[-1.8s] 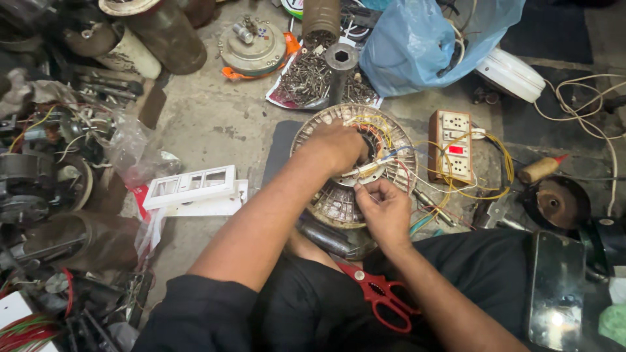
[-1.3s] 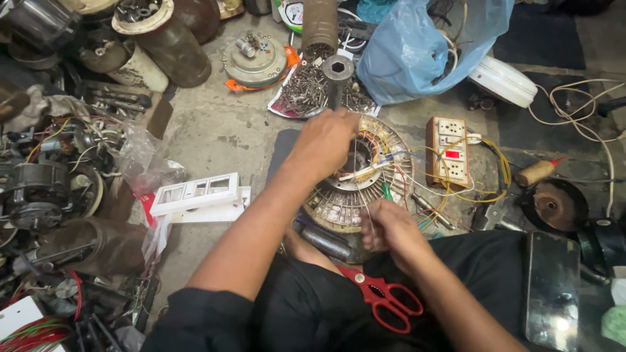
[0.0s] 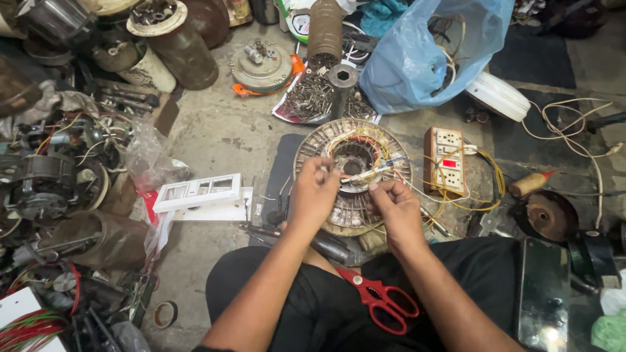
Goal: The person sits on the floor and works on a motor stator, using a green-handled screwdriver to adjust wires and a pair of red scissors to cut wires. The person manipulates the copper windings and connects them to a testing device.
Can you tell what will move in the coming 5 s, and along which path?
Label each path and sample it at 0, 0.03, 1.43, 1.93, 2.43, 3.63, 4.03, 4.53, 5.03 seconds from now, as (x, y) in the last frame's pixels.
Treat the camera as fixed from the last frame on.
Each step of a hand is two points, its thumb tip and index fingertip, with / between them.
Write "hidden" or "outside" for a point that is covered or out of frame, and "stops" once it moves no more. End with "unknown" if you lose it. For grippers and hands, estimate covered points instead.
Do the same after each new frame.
thin white tying thread: (356, 181) (356, 181) (363, 194) (365, 195) (365, 192) (358, 184) (359, 184) (355, 187) (361, 187)
left hand: (338, 174)/(334, 167) (338, 170)/(333, 162) (357, 184)/(351, 178) (355, 185)/(357, 177) (352, 180)/(354, 172) (355, 188)/(352, 178) (355, 188)/(355, 179) (352, 183)/(356, 174) (352, 172)/(362, 161)
right hand: (373, 186)/(373, 194) (374, 187)/(374, 195) (366, 213)/(365, 213) (371, 212)/(369, 214) (379, 206)/(376, 208) (361, 188)/(365, 187) (363, 188)/(366, 190) (358, 196)/(359, 192) (378, 211)/(367, 198)

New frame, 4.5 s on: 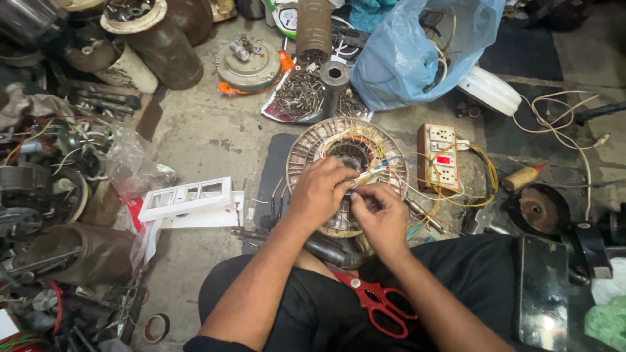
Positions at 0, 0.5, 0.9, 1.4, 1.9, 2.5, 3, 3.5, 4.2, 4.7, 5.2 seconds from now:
thin white tying thread: (353, 188) (360, 188) (361, 193) (366, 202) (365, 197) (359, 192) (356, 192) (354, 190) (364, 200) (370, 202) (371, 204)
left hand: (350, 184)/(354, 174) (350, 172)/(361, 161) (355, 194)/(365, 182) (354, 182)/(358, 173) stops
right hand: (356, 196)/(357, 193) (377, 212)/(366, 199) (378, 211)/(365, 199) (374, 220)/(371, 211) (373, 211)/(374, 208) (366, 203)/(367, 199) (360, 203)/(362, 199) (357, 199)/(360, 194) (373, 221)/(373, 217) (384, 222)/(383, 234) (394, 231)/(383, 235)

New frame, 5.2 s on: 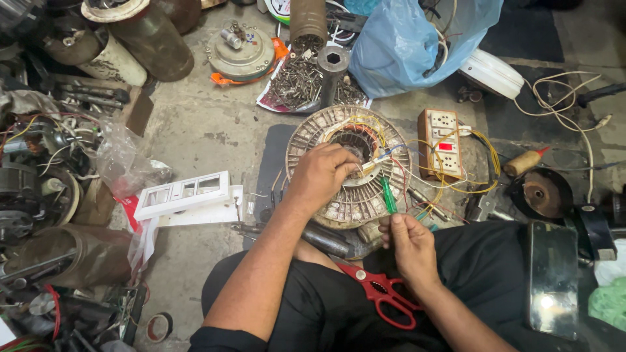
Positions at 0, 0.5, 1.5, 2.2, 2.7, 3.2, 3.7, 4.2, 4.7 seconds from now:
thin white tying thread: (372, 193) (363, 184) (364, 187) (357, 182) (355, 179) (357, 177) (356, 179) (356, 183) (357, 178)
right hand: (395, 218)/(383, 223) (363, 199)/(372, 188) (369, 203)/(374, 201) (359, 194)/(364, 195) (356, 186)/(360, 184) (354, 185)/(363, 184) (358, 190)/(362, 189) (355, 196)/(363, 191) (359, 189)/(362, 191)

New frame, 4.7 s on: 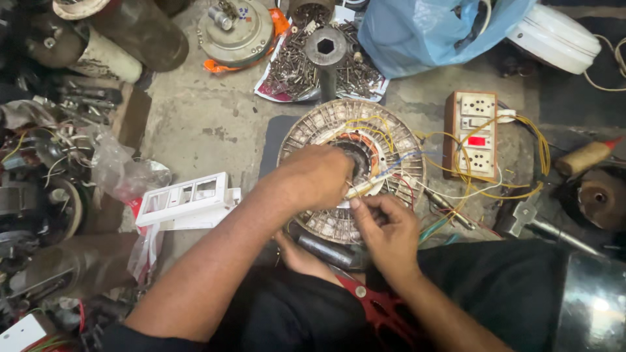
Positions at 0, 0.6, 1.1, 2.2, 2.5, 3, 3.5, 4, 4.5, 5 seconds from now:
left hand: (341, 188)/(339, 182) (343, 185)/(332, 181) (336, 186)/(337, 186) (341, 198)/(338, 190) (344, 199)/(345, 190) (347, 179)/(345, 172) (340, 179)/(339, 174) (342, 172)/(338, 167) (329, 183)/(335, 171) (341, 184)/(334, 178)
right hand: (355, 204)/(359, 205) (351, 194)/(355, 186) (349, 191)/(354, 185) (364, 189)/(365, 188) (363, 190)/(365, 190) (365, 191)/(367, 191) (366, 200)/(367, 200) (369, 216)/(369, 216) (370, 221)/(382, 199) (355, 196)/(361, 196)

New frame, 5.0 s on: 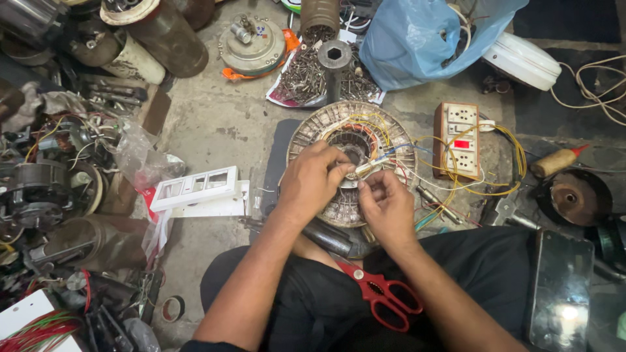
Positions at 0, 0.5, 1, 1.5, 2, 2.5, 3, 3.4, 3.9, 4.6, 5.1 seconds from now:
thin white tying thread: (357, 177) (355, 173) (361, 174) (361, 165) (369, 168) (355, 182) (343, 184) (341, 178) (351, 183) (348, 181) (352, 185)
left hand: (351, 167)/(345, 162) (353, 149)/(341, 150) (347, 156)/(340, 151) (353, 158)/(341, 158) (364, 153)/(345, 157) (349, 172)/(345, 171) (339, 192)/(336, 181) (338, 182)/(332, 178) (349, 184)/(353, 181) (330, 190)/(328, 190) (350, 194)/(349, 171)
right hand: (360, 184)/(366, 185) (367, 191)/(366, 189) (377, 191)/(378, 194) (395, 168)/(376, 173) (388, 167)/(380, 181) (366, 197)/(366, 207) (347, 189)/(344, 177) (348, 181)/(351, 175) (354, 194)/(356, 181) (371, 166)/(378, 165) (363, 184)/(362, 173)

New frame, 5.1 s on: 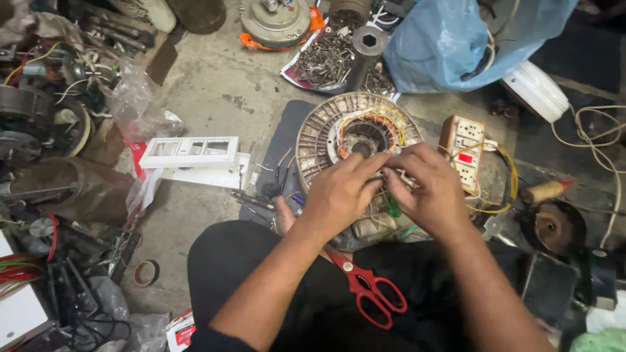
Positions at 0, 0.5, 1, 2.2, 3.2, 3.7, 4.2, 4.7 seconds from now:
red-handled scissors: (362, 284) (361, 283) (386, 295) (370, 221) (380, 235) (375, 229) (370, 223) (393, 232)
thin white tying thread: (380, 173) (354, 165) (353, 161) (365, 164) (366, 163) (365, 164) (365, 165) hidden
left hand: (377, 182)/(382, 158) (344, 165)/(341, 162) (342, 162)/(338, 157) (350, 157)/(352, 156) (359, 162)/(359, 156) (359, 161)/(358, 158) (357, 170)/(357, 167) (327, 159)/(320, 164)
right hand: (390, 175)/(393, 163) (365, 289)/(373, 278) (386, 327)/(386, 309) (384, 238)/(359, 253) (396, 252)/(368, 269) (393, 243)/(366, 260) (395, 243)/(369, 246) (413, 248)/(375, 252)

